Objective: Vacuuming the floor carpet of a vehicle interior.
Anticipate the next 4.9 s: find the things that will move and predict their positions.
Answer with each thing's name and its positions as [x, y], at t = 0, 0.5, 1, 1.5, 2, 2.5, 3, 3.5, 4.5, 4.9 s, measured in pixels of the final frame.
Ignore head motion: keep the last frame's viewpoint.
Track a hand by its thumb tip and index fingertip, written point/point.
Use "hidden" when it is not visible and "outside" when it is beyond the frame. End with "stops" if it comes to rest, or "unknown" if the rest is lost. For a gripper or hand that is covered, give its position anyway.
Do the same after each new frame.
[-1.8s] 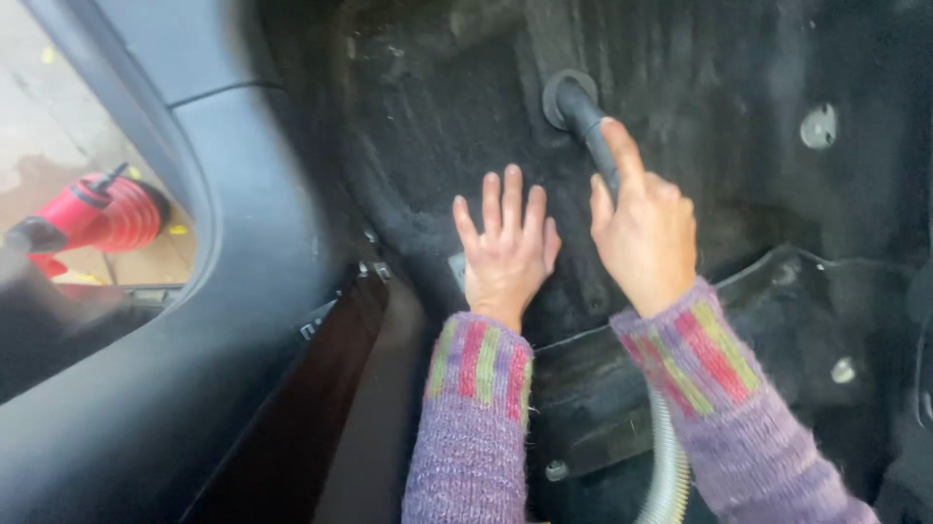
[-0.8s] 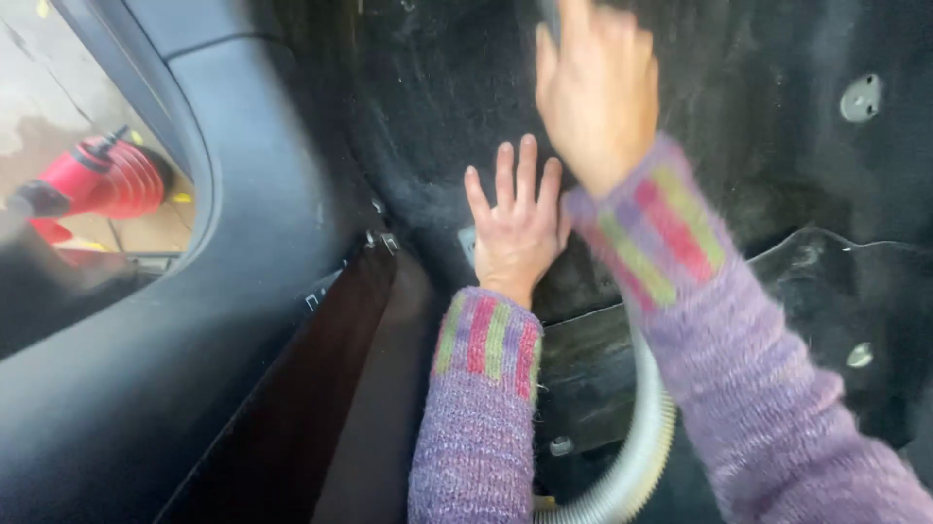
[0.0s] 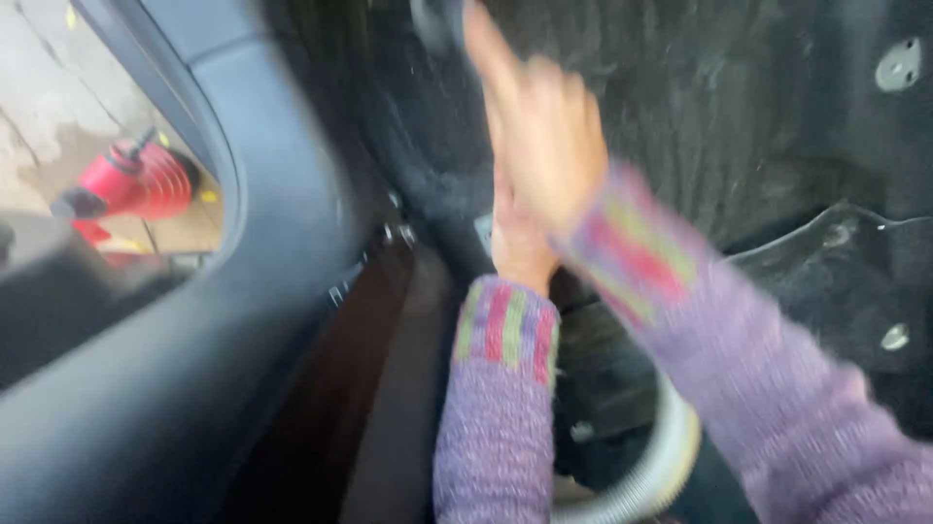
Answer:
grey vacuum hose with round brush nozzle: [590, 255] [606, 329] [557, 264] [538, 203] [519, 282] [482, 217] [568, 299] [628, 327] [645, 324] [586, 336]
left hand: [577, 196]/[567, 152] [557, 186]/[535, 134] [541, 228]/[546, 184] [589, 296]/[585, 268] outside outside outside outside outside [634, 383]/[572, 304]
right hand: [500, 128]/[482, 42] [485, 186]/[455, 118] [482, 159]/[475, 97] [450, 75]/[462, 61] [452, 125]/[456, 59] [441, 76]/[457, 29] [478, 163]/[477, 98] [518, 207]/[503, 154] [529, 205]/[510, 142] [513, 185]/[506, 127]

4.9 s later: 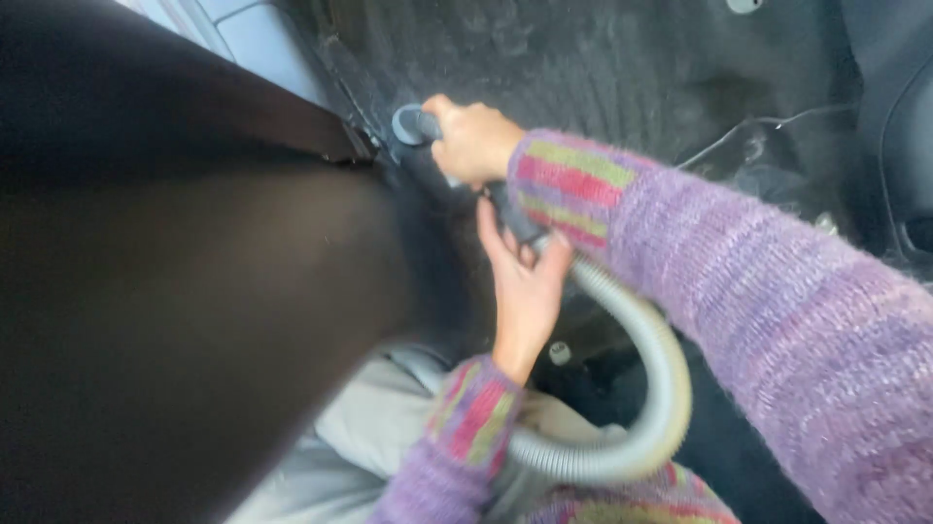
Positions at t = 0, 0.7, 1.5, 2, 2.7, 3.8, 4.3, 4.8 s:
grey vacuum hose with round brush nozzle: [528, 230] [444, 245] [433, 203] [462, 188] [492, 174] [505, 228] [479, 172] [504, 168]
left hand: [561, 235]/[491, 190] [456, 190]/[425, 152] [424, 160]/[405, 129] unknown
right hand: [435, 133]/[420, 97] [669, 224]/[691, 178] [670, 234]/[685, 186] [674, 239]/[685, 192] [678, 239]/[686, 198] [677, 237]/[677, 196] stops

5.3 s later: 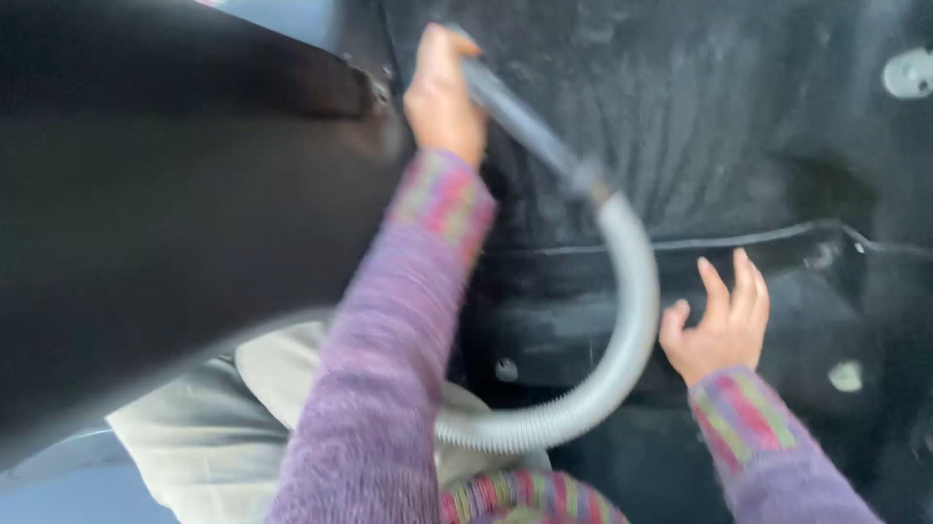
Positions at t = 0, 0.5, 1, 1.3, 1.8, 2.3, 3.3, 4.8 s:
grey vacuum hose with round brush nozzle: [590, 183] [628, 136] [652, 221] [628, 150] [640, 119] [662, 141] [656, 153] hidden
left hand: [475, 74]/[484, 48] [481, 59]/[452, 29] [565, 66]/[557, 28] [489, 35]/[486, 1] [506, 16]/outside outside outside unknown
right hand: [685, 302]/[706, 263] [663, 279]/[693, 234] [682, 277]/[719, 230] [680, 269]/[702, 225] [683, 267]/[709, 224] [685, 271]/[708, 229] [678, 278]/[722, 227] [677, 277]/[705, 232]

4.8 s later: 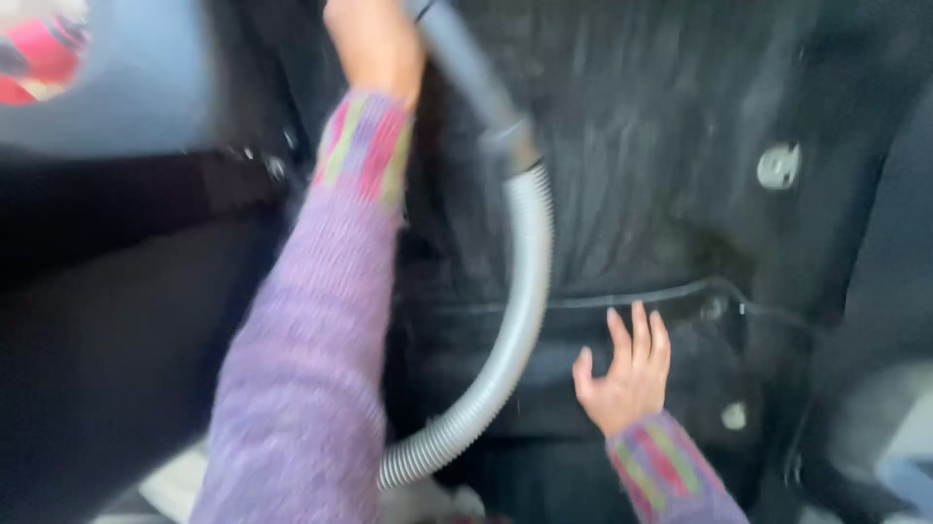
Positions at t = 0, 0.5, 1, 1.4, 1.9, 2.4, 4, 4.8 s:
grey vacuum hose with round brush nozzle: hidden [502, 145] [607, 213] [647, 265] [732, 361] [733, 290] [684, 395] [673, 463]

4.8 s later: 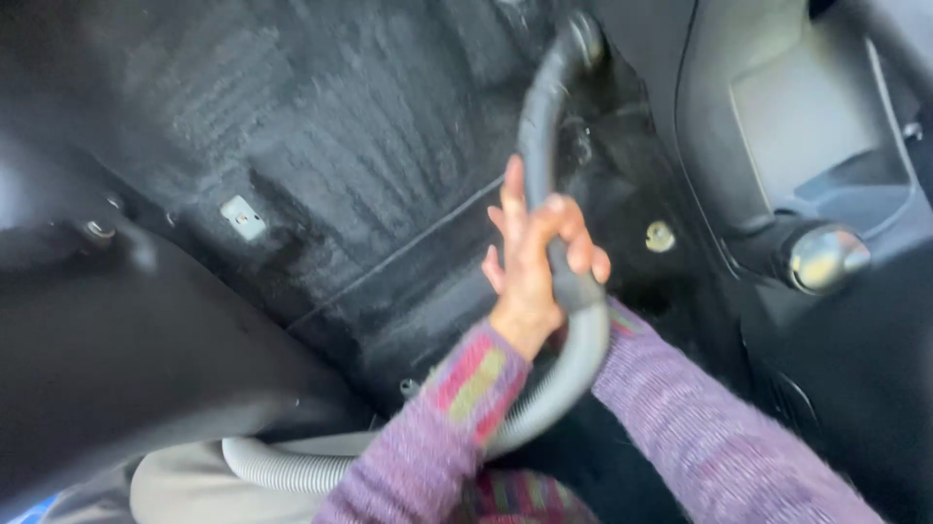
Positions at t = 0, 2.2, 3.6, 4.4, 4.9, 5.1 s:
grey vacuum hose with round brush nozzle: [577, 284] [553, 225] [473, 91] [555, 365] [679, 396] [670, 377]
left hand: [554, 195]/[516, 148] [495, 68]/[477, 27] outside [541, 274]/[502, 211] [376, 508]/[386, 475] outside
right hand: [489, 231]/[502, 188] [506, 228]/[510, 193] [503, 228]/[507, 180] [543, 209]/[534, 163] [674, 272]/[647, 259] [624, 266]/[640, 247]

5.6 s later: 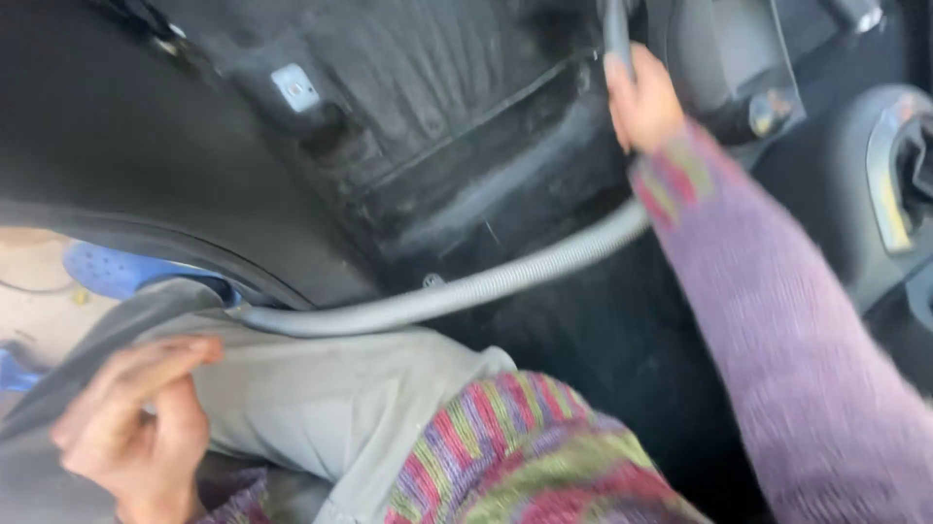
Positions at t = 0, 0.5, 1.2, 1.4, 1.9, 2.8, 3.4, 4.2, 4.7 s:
grey vacuum hose with round brush nozzle: [644, 178] [644, 148] [644, 175] [648, 223] [592, 204] [596, 133] [484, 88] outside outside
left hand: [163, 353]/[188, 352] [137, 336]/[169, 344] [175, 325]/[201, 336] [135, 335]/[164, 340] [322, 331]/[339, 323] [309, 308]/[323, 307] [278, 325]/[285, 317] outside outside
right hand: [611, 62]/[607, 72] [623, 43]/[616, 54] [582, 77]/[581, 35] [595, 111]/[604, 82] [587, 93]/[591, 84] [553, 17]/outside outside outside outside

